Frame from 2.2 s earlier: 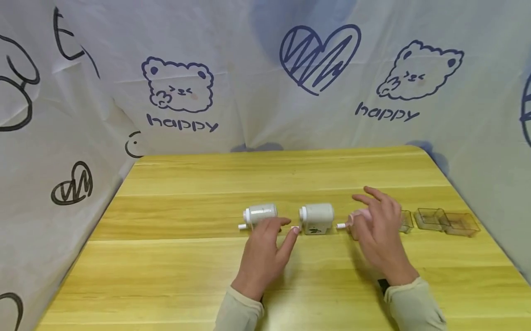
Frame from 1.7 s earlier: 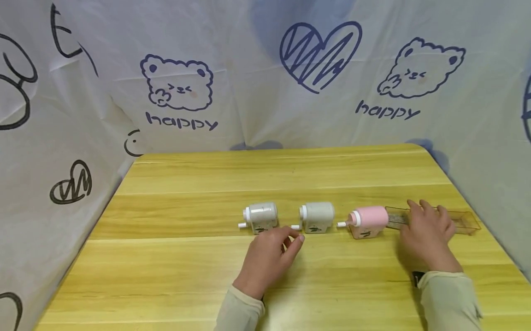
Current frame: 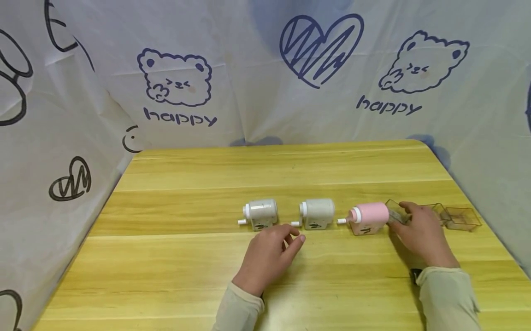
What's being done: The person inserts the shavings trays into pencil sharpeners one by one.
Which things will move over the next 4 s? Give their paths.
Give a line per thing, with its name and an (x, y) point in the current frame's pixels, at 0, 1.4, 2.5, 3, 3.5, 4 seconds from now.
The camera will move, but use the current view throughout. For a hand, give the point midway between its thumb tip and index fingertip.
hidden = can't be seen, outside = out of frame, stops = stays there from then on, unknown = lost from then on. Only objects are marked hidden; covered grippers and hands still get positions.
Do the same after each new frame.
gray pencil sharpener: (262, 213) (262, 213) (263, 213) (265, 218) (273, 235) (283, 244)
clear gray shavings tray: (398, 213) (355, 215) (329, 245) (328, 248) stops
left hand: (299, 233) (283, 213) (263, 207) (262, 214) (270, 229) (280, 237)
right hand: (384, 208) (349, 212) (325, 240) (323, 241) stops

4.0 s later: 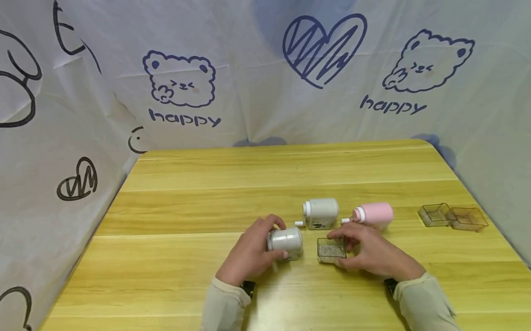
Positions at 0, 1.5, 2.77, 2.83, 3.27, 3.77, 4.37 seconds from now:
clear gray shavings tray: (332, 251) (327, 250) (321, 249) (320, 249) (318, 252) (316, 253) (313, 254)
right hand: (326, 245) (322, 245) (317, 245) (317, 245) (314, 246) stops

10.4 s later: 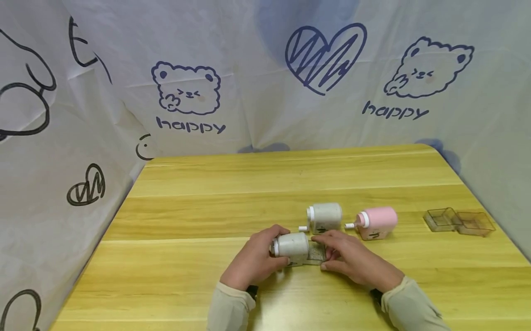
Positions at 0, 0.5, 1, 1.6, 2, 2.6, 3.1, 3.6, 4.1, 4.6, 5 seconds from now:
right hand: (312, 247) (309, 245) (308, 245) (305, 244) (303, 244) (303, 243) (301, 243) (298, 245) stops

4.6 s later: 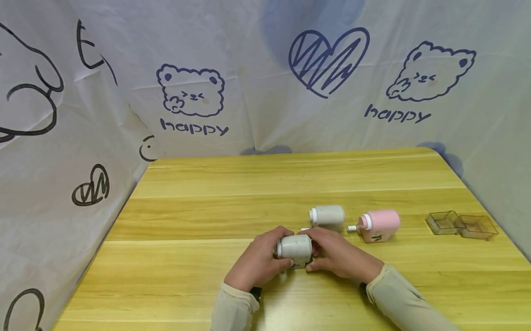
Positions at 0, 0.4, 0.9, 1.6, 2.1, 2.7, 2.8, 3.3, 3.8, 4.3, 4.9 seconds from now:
gray pencil sharpener: (295, 251) (295, 251) (295, 250) (291, 244) (280, 226) (279, 225) stops
clear olive shavings tray: (444, 222) (444, 222) (444, 222) (444, 222) (444, 222) (444, 222) (444, 222) (444, 222) (436, 223) (436, 225) (430, 217)
left hand: (291, 245) (291, 246) (290, 245) (284, 237) (273, 219) (272, 212) (272, 211) (301, 237) (302, 240) stops
right hand: (298, 248) (297, 247) (296, 248) (300, 244) (352, 230) (410, 203) (412, 207) (421, 218) (431, 219) (429, 222) (419, 216)

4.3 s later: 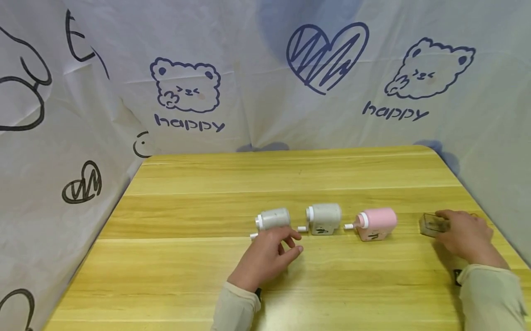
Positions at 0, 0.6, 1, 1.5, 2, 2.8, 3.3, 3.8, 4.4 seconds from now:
clear olive shavings tray: (434, 225) (429, 218) (421, 211) (411, 205) (379, 222) (359, 246) (353, 255) (356, 259) (356, 261)
left hand: (298, 241) (298, 241) (298, 241) (298, 242) (299, 242) (302, 240) (307, 235) (315, 222) (322, 210)
right hand: (425, 221) (415, 214) (409, 207) (398, 202) (369, 220) (350, 241) (345, 247) (346, 253) (346, 255)

